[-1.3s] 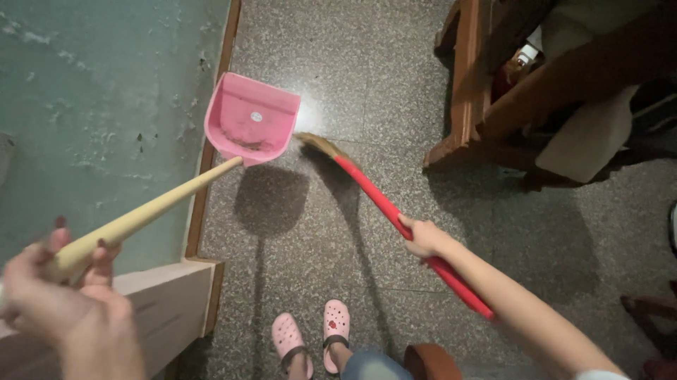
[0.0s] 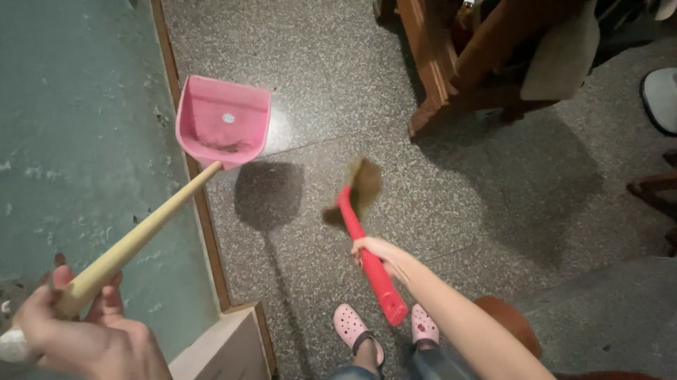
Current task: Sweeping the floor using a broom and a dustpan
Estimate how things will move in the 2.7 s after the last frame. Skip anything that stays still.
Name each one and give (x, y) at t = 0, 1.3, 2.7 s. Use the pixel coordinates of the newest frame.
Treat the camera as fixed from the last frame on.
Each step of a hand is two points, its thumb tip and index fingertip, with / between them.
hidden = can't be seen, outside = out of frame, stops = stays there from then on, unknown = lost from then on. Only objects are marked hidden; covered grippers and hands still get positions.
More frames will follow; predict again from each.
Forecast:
pink dustpan with long yellowish handle: (217, 153) (583, 178) (562, 172)
broom with red handle: (360, 241) outside (670, 253)
left hand: (48, 291)/(60, 286) (495, 193)/(494, 195) (493, 193)/(494, 196)
right hand: (355, 255)/(353, 251) outside (672, 294)/outside

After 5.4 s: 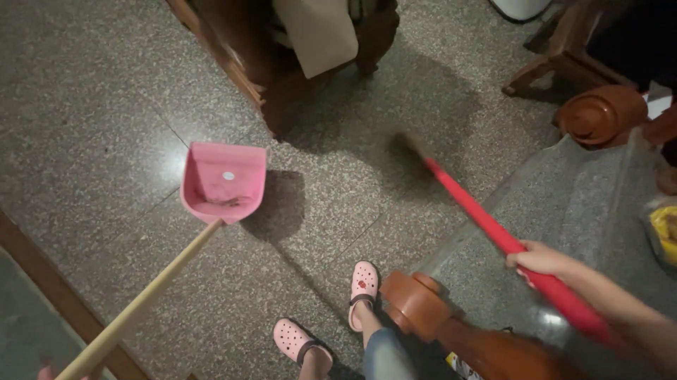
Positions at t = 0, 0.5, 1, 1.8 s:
pink dustpan with long yellowish handle: hidden hidden (73, 232) (48, 248)
broom with red handle: (487, 222) (422, 259) (376, 257) (399, 291)
right hand: (504, 266)/(499, 260) (417, 278)/(423, 282) (419, 296)/(409, 291) (399, 304)/(405, 299)

